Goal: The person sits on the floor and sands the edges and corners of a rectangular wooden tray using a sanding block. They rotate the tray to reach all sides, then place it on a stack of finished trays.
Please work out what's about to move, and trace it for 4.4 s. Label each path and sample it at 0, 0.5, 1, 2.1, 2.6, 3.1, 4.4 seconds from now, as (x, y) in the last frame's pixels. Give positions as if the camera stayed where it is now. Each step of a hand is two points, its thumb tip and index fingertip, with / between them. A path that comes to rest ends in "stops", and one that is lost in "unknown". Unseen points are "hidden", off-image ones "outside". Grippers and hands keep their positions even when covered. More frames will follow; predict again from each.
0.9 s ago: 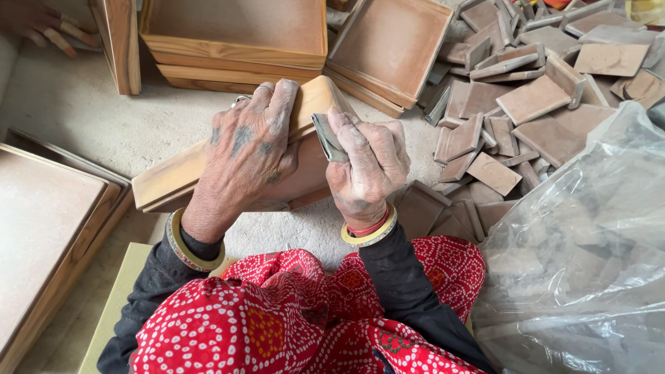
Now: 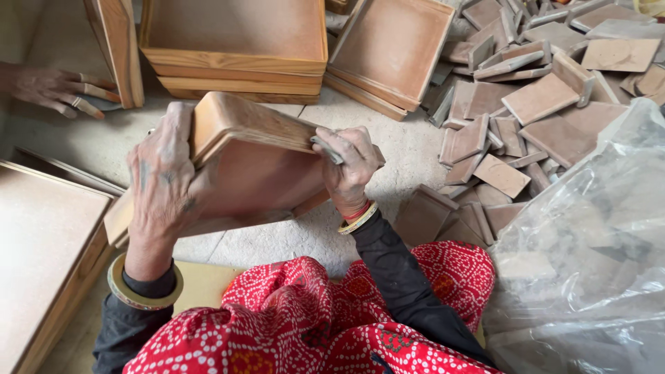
rectangular wooden tray: (247, 171) (234, 167) (243, 178) (188, 208) (258, 166) (261, 166) (238, 147)
gray sanding block: (328, 150) (326, 145) (273, 165) (345, 209) (400, 186) (371, 151) (385, 210)
left hand: (218, 148)/(193, 110) (199, 135)/(170, 102) (202, 157)/(174, 119) (224, 189)/(219, 149) (257, 127)/(250, 75) (253, 132)/(253, 78) (161, 158)/(159, 147)
right hand: (314, 138)/(321, 125) (317, 137)/(321, 128) (288, 167)/(278, 144) (337, 199)/(342, 199) (393, 177)/(392, 180) (368, 148)/(373, 143) (379, 196)/(381, 201)

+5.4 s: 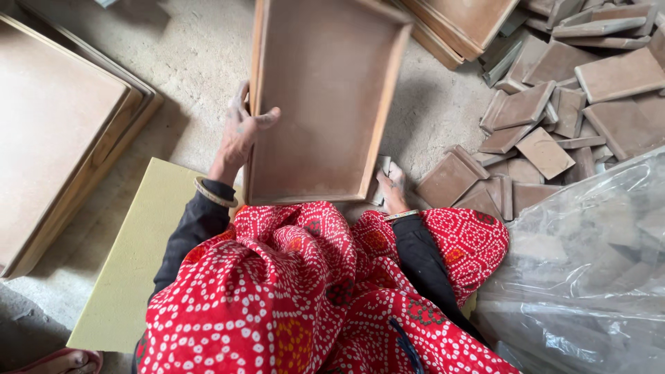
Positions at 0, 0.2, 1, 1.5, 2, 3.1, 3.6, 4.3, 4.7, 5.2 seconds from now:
rectangular wooden tray: (320, 102) (375, 46) (286, 110) (290, 111) (303, 127) (289, 155) (297, 149) (298, 151) (298, 157) (298, 148)
gray sanding block: (382, 180) (381, 176) (390, 176) (396, 175) (377, 183) (360, 122) (363, 87) (366, 101) (363, 67) (360, 161)
left hand: (282, 108)/(249, 75) (277, 97)/(263, 62) (235, 120)/(208, 86) (259, 119)/(248, 105) (240, 116)/(257, 94) (231, 153)/(247, 127) (243, 146)/(236, 124) (234, 161)/(251, 136) (245, 146)/(234, 130) (239, 150)/(257, 125)
right hand: (372, 161)/(372, 161) (379, 157)/(379, 156) (392, 157)/(389, 156) (398, 155)/(395, 155) (372, 168)/(368, 166) (358, 104)/(364, 97) (366, 53)/(369, 69) (369, 80)/(373, 91) (366, 43)/(371, 57) (362, 147)/(365, 131)

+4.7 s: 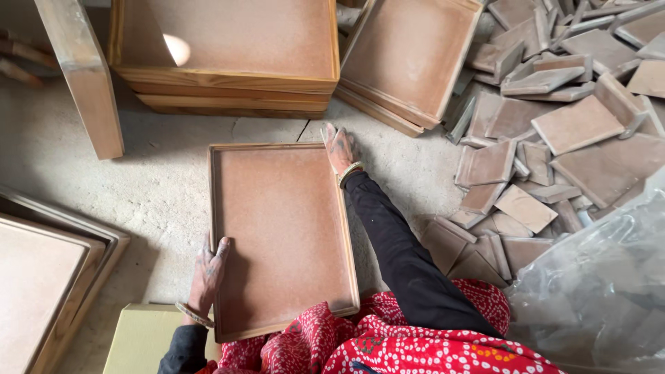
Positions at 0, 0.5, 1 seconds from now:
gray sanding block: (329, 140) (345, 230) (331, 167)
left hand: (225, 243)/(213, 228) (221, 247)/(235, 218) (223, 232)/(201, 227)
right hand: (326, 120)/(335, 128) (344, 216)/(344, 199) (331, 151)/(336, 149)

